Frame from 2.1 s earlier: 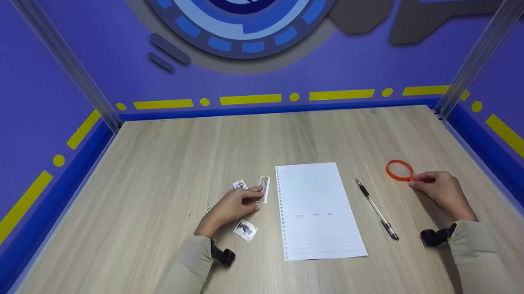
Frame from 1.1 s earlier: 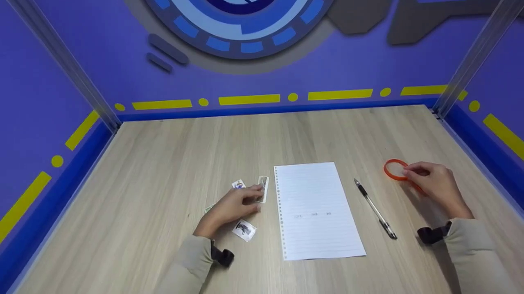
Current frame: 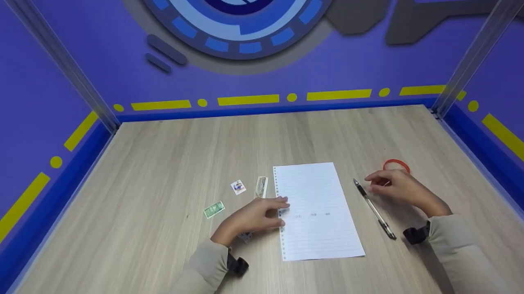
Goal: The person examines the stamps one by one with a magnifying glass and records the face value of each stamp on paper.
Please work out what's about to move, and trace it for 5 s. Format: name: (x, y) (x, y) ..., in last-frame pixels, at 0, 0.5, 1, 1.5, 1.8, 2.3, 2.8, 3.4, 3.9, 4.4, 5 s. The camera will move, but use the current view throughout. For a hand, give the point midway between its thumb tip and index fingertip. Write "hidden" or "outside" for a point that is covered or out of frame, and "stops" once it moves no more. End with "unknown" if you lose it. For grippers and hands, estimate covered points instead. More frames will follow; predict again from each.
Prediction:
clear pen with black grip and cap: (374, 209) (374, 209) (373, 209) (371, 208) (373, 207) (373, 202) (372, 196) (375, 191) (380, 173) (364, 177) (363, 187)
right hand: (370, 188) (364, 192) (360, 193) (361, 191) (361, 189) (362, 181) (364, 174) (365, 172) (353, 186) (344, 196) (341, 205)

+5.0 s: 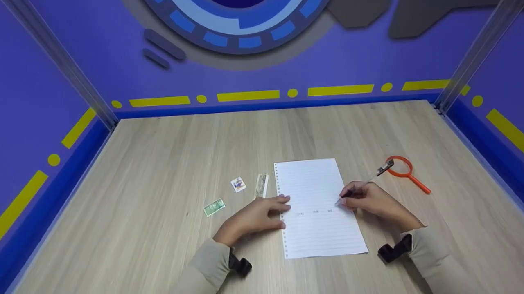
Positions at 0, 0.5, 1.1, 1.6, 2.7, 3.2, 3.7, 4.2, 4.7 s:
clear pen with black grip and cap: (364, 184) (367, 187) (369, 189) (370, 191) stops

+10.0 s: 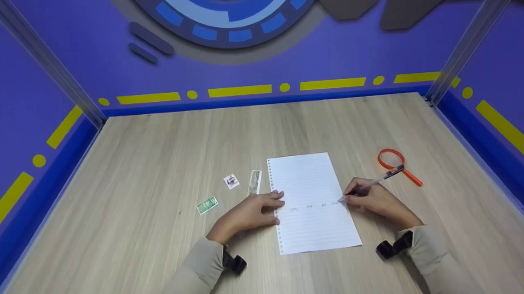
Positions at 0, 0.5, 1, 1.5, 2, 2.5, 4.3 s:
clear pen with black grip and cap: (371, 184) (371, 183) (370, 182) (372, 179) (379, 174) (386, 166) (372, 185)
right hand: (346, 200) (345, 199) (346, 198) (347, 194) (353, 187) (361, 176) (367, 170)

